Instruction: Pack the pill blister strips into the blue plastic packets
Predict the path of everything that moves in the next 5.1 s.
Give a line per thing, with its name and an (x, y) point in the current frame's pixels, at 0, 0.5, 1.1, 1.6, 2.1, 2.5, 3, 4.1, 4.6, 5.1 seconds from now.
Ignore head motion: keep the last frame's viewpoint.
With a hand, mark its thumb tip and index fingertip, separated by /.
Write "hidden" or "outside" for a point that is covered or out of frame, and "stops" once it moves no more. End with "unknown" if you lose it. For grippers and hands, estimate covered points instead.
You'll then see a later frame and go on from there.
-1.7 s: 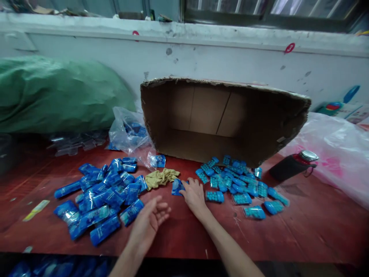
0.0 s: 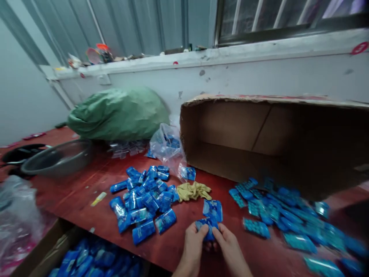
blue plastic packet: (207, 229) (207, 228) (203, 228) (199, 225) (212, 223) (224, 225) (213, 228) (209, 234) (208, 229) (209, 231)
teal pill blister strip: (256, 228) (256, 228) (256, 228) (256, 228) (256, 228) (256, 228) (256, 228) (250, 222) (234, 234) (227, 240)
left hand: (209, 223)/(210, 229) (209, 224)/(209, 228) (205, 223)/(207, 231) (200, 222)/(197, 229) (203, 206)/(199, 201) (195, 187)/(191, 186) (213, 225)/(210, 229) (204, 227)/(205, 236) (201, 223)/(203, 232) (202, 224)/(203, 233)

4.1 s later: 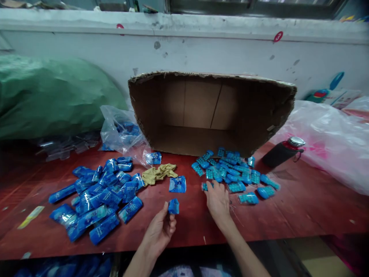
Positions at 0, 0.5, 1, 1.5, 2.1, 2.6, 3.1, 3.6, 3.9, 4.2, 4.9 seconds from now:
teal pill blister strip: (208, 186) (193, 199) (186, 206) (187, 208) (186, 208) (186, 208) (186, 209) (186, 210) (184, 212) (181, 214) (181, 213)
left hand: (170, 203)/(170, 210) (168, 200)/(170, 207) (168, 201)/(169, 208) (166, 200)/(168, 208) (165, 200)/(168, 206) (165, 201)/(167, 205) (166, 201)/(167, 204) (167, 202)/(167, 204) (171, 203)/(172, 204) (171, 203)/(171, 204) (173, 204)/(175, 202)
right hand: (208, 191)/(207, 184) (192, 201)/(190, 193) (185, 209)/(183, 200) (185, 210)/(183, 202) (184, 211)/(182, 203) (184, 210)/(182, 203) (184, 211)/(181, 203) (184, 212)/(182, 203) (181, 214)/(178, 203) (183, 216)/(178, 203) (183, 215)/(183, 199)

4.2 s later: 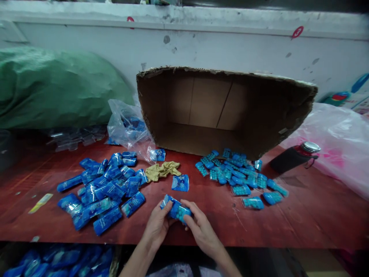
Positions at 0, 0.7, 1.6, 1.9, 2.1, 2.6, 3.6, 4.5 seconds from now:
left hand: (173, 201)/(172, 202) (174, 202)/(177, 200) (181, 206)/(182, 203) (182, 206)/(186, 202) (182, 207)/(186, 202) (181, 205)/(183, 204) (184, 208)/(186, 204) (181, 209)/(185, 205)
right hand: (185, 216)/(180, 202) (185, 214)/(185, 198) (188, 210)/(189, 196) (188, 214)/(188, 193) (188, 212)/(188, 193) (189, 208)/(185, 200) (188, 210)/(185, 199) (181, 222)/(182, 200)

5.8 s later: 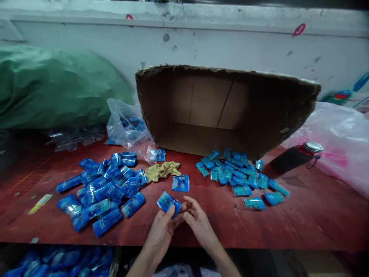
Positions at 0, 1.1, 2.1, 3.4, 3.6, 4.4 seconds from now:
blue plastic packet: (180, 183) (180, 183) (170, 198) (180, 195) (183, 195) (175, 198)
left hand: (174, 204)/(178, 204) (166, 177)/(163, 168) (175, 198)/(174, 198) (167, 174)/(163, 167) (166, 168)/(164, 167) (180, 195)/(178, 196)
right hand: (185, 212)/(183, 199) (175, 175)/(173, 169) (178, 195)/(173, 197) (185, 189)/(186, 195) (190, 189)/(191, 196) (182, 191)/(182, 200)

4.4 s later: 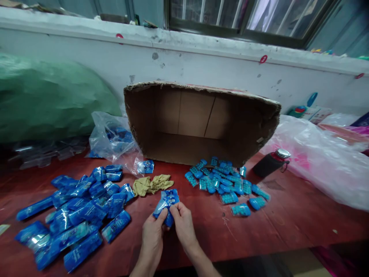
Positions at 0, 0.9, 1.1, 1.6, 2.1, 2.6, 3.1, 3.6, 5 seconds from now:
blue plastic packet: (164, 212) (163, 216) (164, 215) (161, 217) (160, 216) (158, 214) (157, 214) (157, 217) (159, 217)
teal pill blister strip: (191, 179) (187, 180) (187, 190) (178, 210) (179, 214) (177, 215) (178, 216) stops
left hand: (169, 209)/(167, 211) (159, 213)/(160, 218) (159, 214)/(160, 220) (159, 214)/(160, 220) (157, 214)/(158, 219) (156, 214)/(157, 218) (155, 214)/(157, 218) (156, 215)/(159, 220) (158, 215)/(162, 221)
right hand: (171, 205)/(172, 215) (186, 183)/(185, 173) (187, 190)/(187, 177) (181, 213)/(184, 197) (180, 221)/(184, 205) (180, 224)/(184, 209) (179, 226)/(184, 211) (179, 227)/(184, 212) (181, 229)/(183, 214)

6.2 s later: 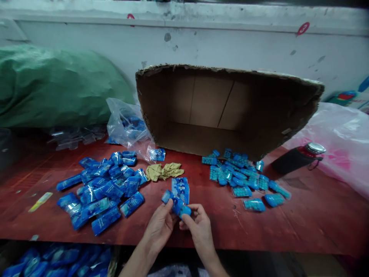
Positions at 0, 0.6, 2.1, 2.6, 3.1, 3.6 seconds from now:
blue plastic packet: (174, 203) (176, 209) (176, 210) (121, 186) hidden hidden
teal pill blister strip: (184, 211) (181, 218) hidden hidden hidden hidden
left hand: (175, 201)/(178, 201) (176, 209)/(183, 203) (178, 209)/(183, 209) (109, 189)/(127, 183) (169, 202)/(168, 200) (161, 176)/(162, 166)
right hand: (181, 215)/(185, 210) (181, 228)/(187, 193) (182, 222)/(180, 204) (187, 198)/(185, 188) (182, 196)/(178, 189) (171, 175)/(168, 170)

